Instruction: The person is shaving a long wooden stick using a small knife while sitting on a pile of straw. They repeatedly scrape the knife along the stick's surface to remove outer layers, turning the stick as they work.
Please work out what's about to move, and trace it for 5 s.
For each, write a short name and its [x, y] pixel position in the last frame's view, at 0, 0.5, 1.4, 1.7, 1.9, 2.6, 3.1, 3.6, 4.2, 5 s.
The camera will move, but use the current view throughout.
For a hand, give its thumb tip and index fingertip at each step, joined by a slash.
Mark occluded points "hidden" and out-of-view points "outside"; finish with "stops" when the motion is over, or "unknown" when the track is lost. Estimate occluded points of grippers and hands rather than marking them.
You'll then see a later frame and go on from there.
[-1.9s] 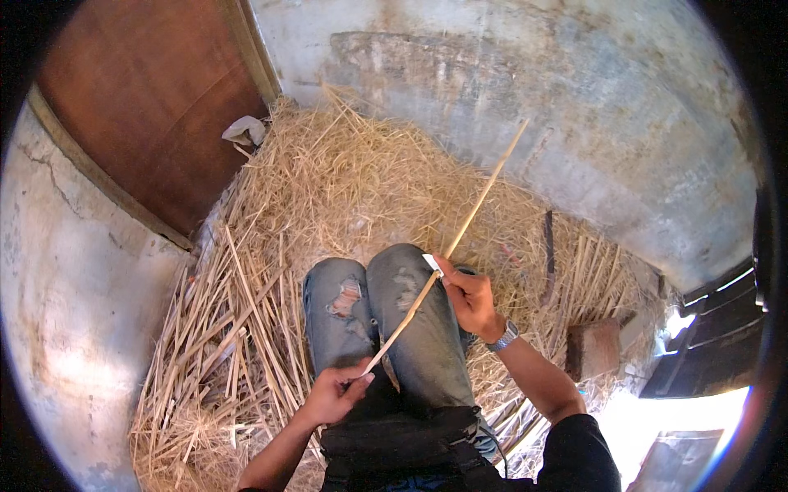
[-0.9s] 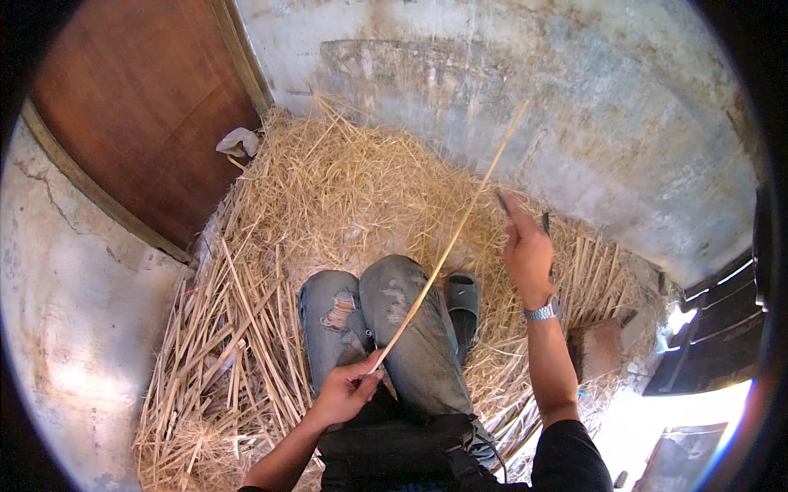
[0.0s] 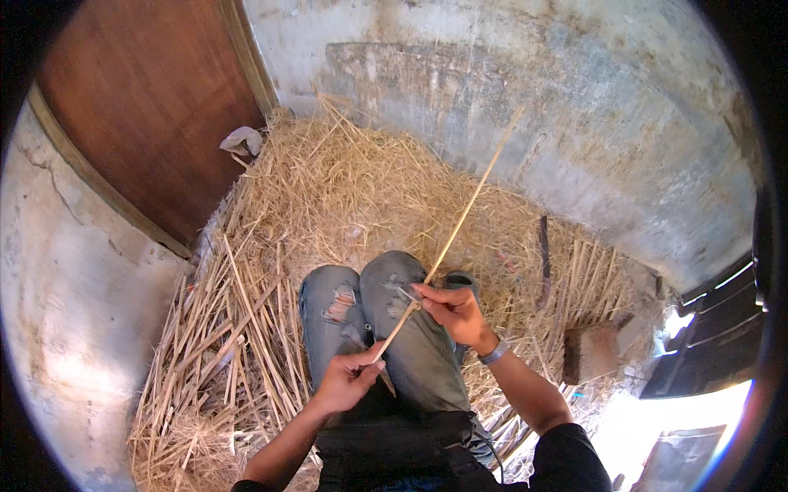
long thin wooden stick: [445, 250] [438, 251] [448, 243] [440, 252] [438, 258] [434, 256] [439, 243] [434, 249] [377, 190] [301, 150]
small knife with pink handle: [421, 303] [449, 242] [433, 307] [428, 323] [461, 267] [409, 304] [454, 226] [432, 285] [447, 227] [360, 212]
left hand: [381, 367]/[386, 347] [380, 368]/[382, 351] [382, 366]/[383, 344] [385, 364]/[386, 343] [378, 372]/[390, 356] [375, 369]/[390, 368] [372, 361]/[371, 385] [377, 360]/[373, 388] [350, 316]/[356, 343] [310, 200]/[321, 221]
right hand: [426, 302]/[417, 285] [457, 253]/[447, 238] [417, 308]/[434, 312] [412, 338]/[424, 332] [458, 272]/[462, 246] [421, 312]/[403, 294] [467, 236]/[458, 215] [439, 293]/[426, 269] [431, 237]/[426, 218] [350, 206]/[372, 199]

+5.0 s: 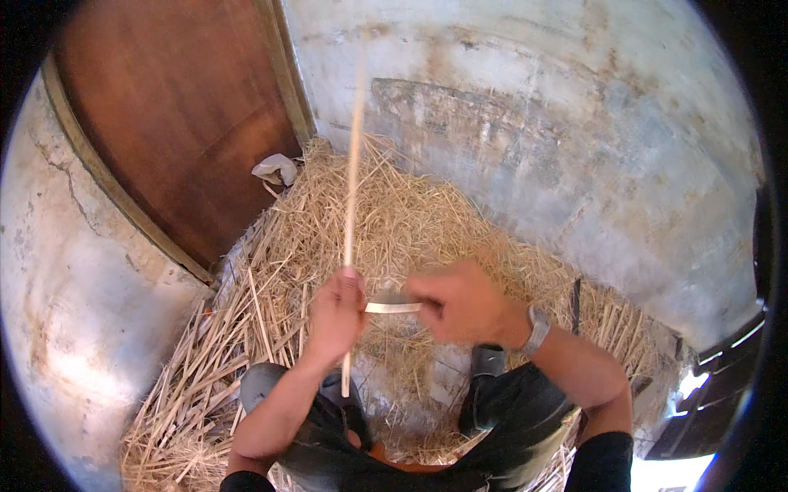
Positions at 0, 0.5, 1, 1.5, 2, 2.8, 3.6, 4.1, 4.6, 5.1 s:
long thin wooden stick: [351, 215] [439, 211] [418, 221] [392, 230] [414, 249] [385, 243] [392, 236] [350, 261] [405, 233] [398, 234]
small knife with pink handle: [416, 307] [466, 212] [434, 199] [379, 279] [430, 222] [390, 260] [415, 257] [386, 328] [439, 205] [393, 257]
left hand: [357, 276]/[366, 299] [377, 311]/[385, 334] [382, 298]/[399, 279] [370, 298]/[383, 273] [389, 321]/[395, 281] [373, 312]/[375, 276] [376, 327]/[380, 269] [336, 284]/[348, 260] [375, 307]/[387, 270] [370, 308]/[380, 270]
right hand: [406, 300]/[430, 294] [433, 214]/[437, 212] [434, 207]/[440, 212] [384, 280]/[394, 283] [429, 226]/[437, 236] [389, 267]/[404, 277] [394, 274]/[403, 272] [387, 337]/[394, 326] [437, 208]/[448, 226] [395, 264]/[414, 276]

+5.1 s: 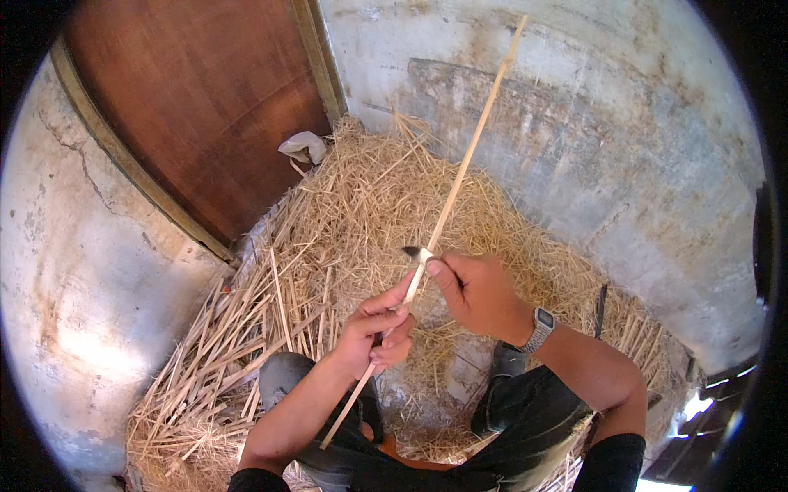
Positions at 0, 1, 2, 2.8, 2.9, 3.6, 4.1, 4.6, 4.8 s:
long thin wooden stick: [437, 232] [437, 239] [425, 228] [432, 230] [430, 226] [442, 241] [418, 240] [419, 260] [436, 249]
small knife with pink handle: [431, 258] [456, 252] [403, 277] [441, 275] [438, 276] [439, 238] [397, 290] [438, 252] [446, 230]
left hand: [401, 313]/[414, 271] [407, 295]/[426, 277] [396, 296]/[407, 278] [400, 334]/[410, 270] [400, 337]/[408, 272] [412, 318]/[420, 282] [393, 329]/[402, 280] [380, 320]/[414, 273] [393, 321]/[424, 277]
right hand: [432, 268]/[452, 280] [434, 276]/[447, 267] [418, 291]/[399, 265] [425, 289]/[435, 285] [422, 291]/[434, 289] [459, 253]/[446, 212] [413, 305]/[391, 279] [442, 262]/[425, 231] [457, 249]/[439, 209]

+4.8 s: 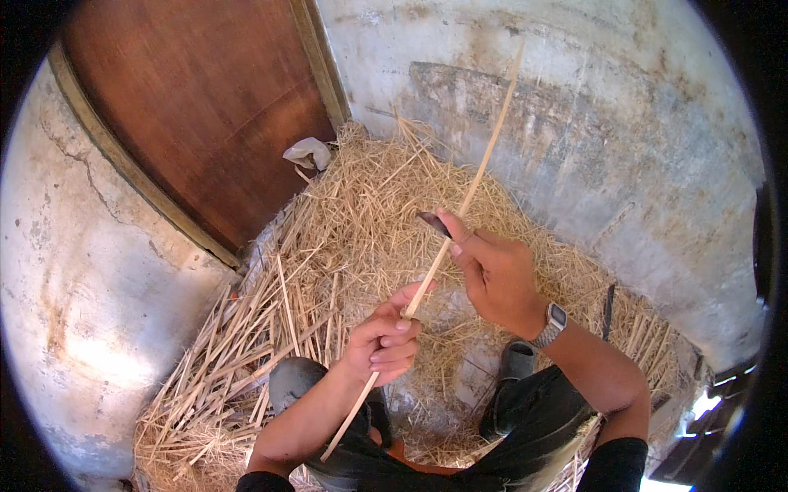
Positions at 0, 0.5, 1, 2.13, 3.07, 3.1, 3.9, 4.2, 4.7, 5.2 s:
long thin wooden stick: [441, 255] [425, 263] [435, 253] [433, 262] [488, 232] [490, 231] [426, 267] [451, 253] [453, 219] [465, 206]
small knife with pink handle: [449, 236] [411, 297] [419, 285] [456, 233] [503, 202] [507, 200] [435, 243] [486, 198] [464, 255] [454, 269]
left hand: [398, 327]/[429, 283] [400, 332]/[414, 282] [409, 331]/[418, 281] [408, 327]/[419, 283] [437, 333]/[452, 306] [436, 332]/[455, 310] [412, 313]/[425, 286] [423, 328]/[435, 307] [416, 321]/[420, 285] [427, 324]/[424, 287]
right hand: [461, 254]/[443, 215] [427, 310]/[404, 281] [440, 285]/[423, 271] [459, 254]/[448, 243] [497, 215]/[498, 181] [502, 212]/[504, 177] [449, 258]/[447, 261] [494, 215]/[494, 222] [453, 271]/[442, 244] [439, 289]/[452, 288]

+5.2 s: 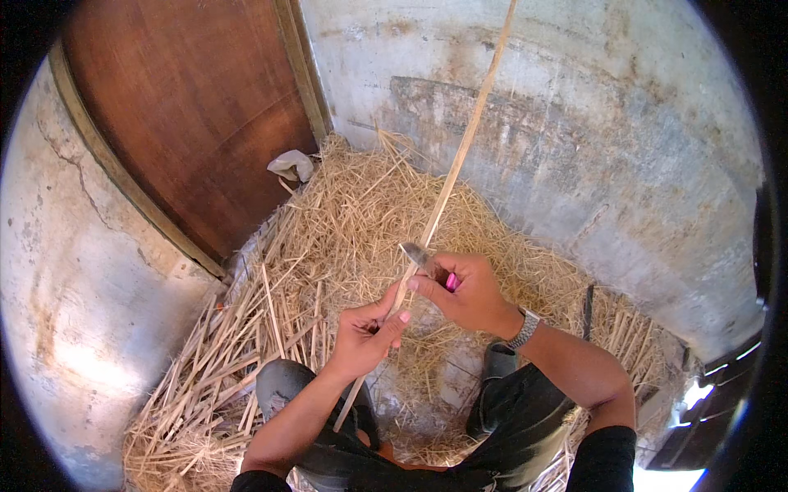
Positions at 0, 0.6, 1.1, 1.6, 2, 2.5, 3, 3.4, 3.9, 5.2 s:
long thin wooden stick: [438, 209] [458, 235] [443, 234] [416, 255] [422, 277] [423, 286] [405, 299] [393, 291] [402, 285] [421, 281]
small knife with pink handle: [430, 266] [495, 218] [460, 244] [433, 267] [441, 258] [487, 196] [446, 236] [412, 272] [454, 243] [458, 240]
left hand: [407, 318]/[403, 284] [409, 335]/[415, 299] [406, 328]/[413, 291] [392, 307]/[411, 292] [402, 320]/[427, 322] [401, 321]/[416, 291] [397, 320]/[408, 288] [386, 310]/[398, 281] [390, 318]/[398, 283] [406, 318]/[416, 294]
right hand: [416, 284]/[428, 284] [476, 208]/[473, 221] [433, 260]/[442, 242] [409, 284]/[420, 280] [425, 263]/[432, 276] [491, 197]/[495, 209] [445, 242]/[456, 256] [414, 278]/[428, 292] [438, 246]/[444, 259] [438, 248]/[453, 264]

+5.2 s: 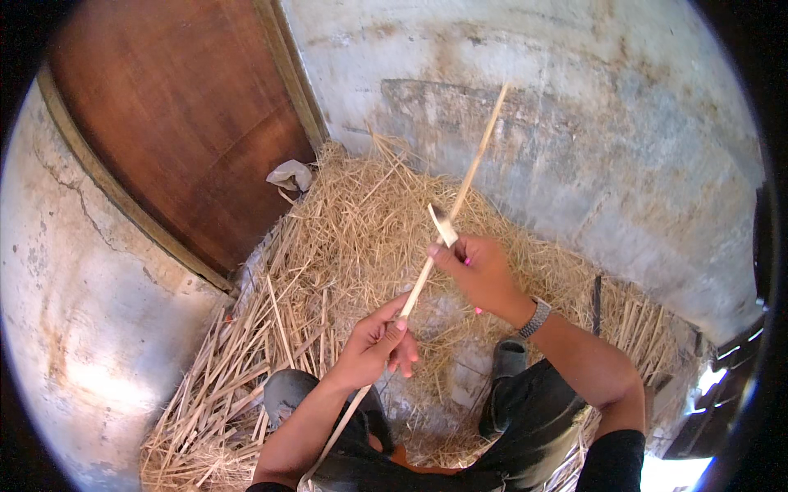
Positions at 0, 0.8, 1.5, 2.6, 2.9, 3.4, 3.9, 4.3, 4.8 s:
long thin wooden stick: [419, 285] [426, 285] [397, 296] [434, 279] [443, 284] [467, 275] [457, 230] [456, 249] [424, 229]
small knife with pink handle: [453, 242] [488, 193] [413, 271] [478, 219] [490, 213] [525, 195] [470, 223] [482, 198] [423, 266]
left hand: [405, 324]/[415, 299] [405, 324]/[421, 327] [395, 319]/[403, 317] [408, 322]/[429, 315] [420, 343]/[436, 326] [412, 378]/[435, 364] [405, 329]/[424, 304] [420, 344]/[423, 313] [399, 327]/[395, 297]
right hand: [432, 251]/[450, 267] [483, 194]/[486, 208] [410, 277]/[424, 288] [458, 222]/[462, 218] [464, 213]/[472, 218] [507, 180]/[504, 201] [446, 239]/[453, 237] [480, 202]/[488, 219] [426, 274]/[442, 280]

